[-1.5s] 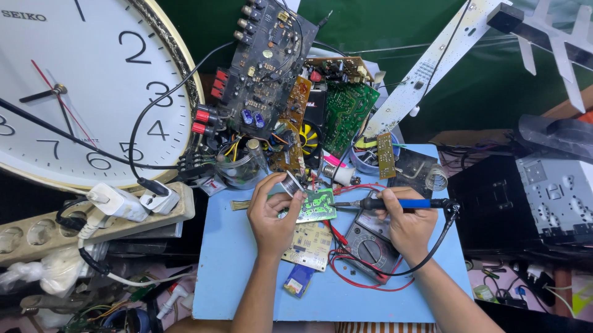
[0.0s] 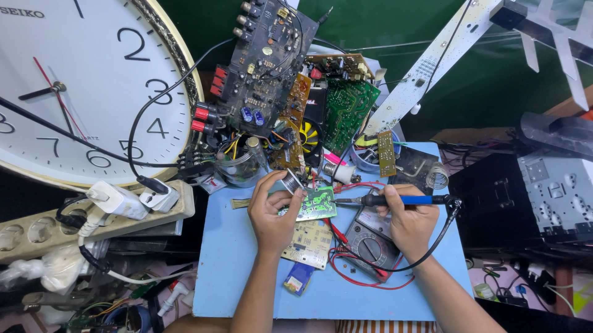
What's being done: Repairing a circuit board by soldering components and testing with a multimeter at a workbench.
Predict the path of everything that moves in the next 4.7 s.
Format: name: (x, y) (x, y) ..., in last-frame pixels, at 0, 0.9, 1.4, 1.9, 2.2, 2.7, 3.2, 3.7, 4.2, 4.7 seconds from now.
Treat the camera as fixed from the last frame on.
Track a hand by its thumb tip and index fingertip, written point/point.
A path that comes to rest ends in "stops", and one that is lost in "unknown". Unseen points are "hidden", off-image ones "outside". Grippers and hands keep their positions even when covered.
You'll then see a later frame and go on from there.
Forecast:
blue-handled soldering iron: (390, 200) (389, 202) (389, 202) (390, 200) (389, 200) (389, 202) (386, 207) (375, 195) (340, 163) (344, 160)
right hand: (389, 185)/(383, 199) (386, 187)/(381, 200) (388, 188)/(383, 199) (388, 186)/(383, 198) (389, 185)/(383, 198) (387, 186)/(382, 200) (384, 192)/(379, 204) (362, 181)/(364, 195) (326, 176)/(336, 175) (335, 169)/(337, 158)

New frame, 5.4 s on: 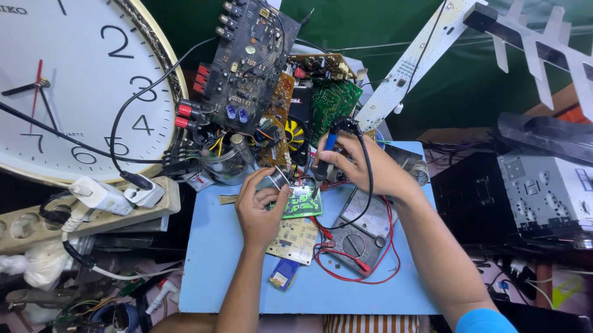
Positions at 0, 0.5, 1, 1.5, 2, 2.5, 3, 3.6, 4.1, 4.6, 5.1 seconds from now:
blue-handled soldering iron: (327, 155) (327, 157) (324, 160) (320, 169) (328, 174) (326, 179) (331, 179) (332, 171) (329, 172) stops
right hand: (316, 153)/(317, 155) (314, 156)/(314, 159) (310, 159)/(310, 155) (307, 178)/(311, 168) (315, 179)/(317, 176) (317, 188)/(321, 189) (319, 186)/(321, 185) (324, 173)/(326, 168) (321, 174)/(323, 170) stops

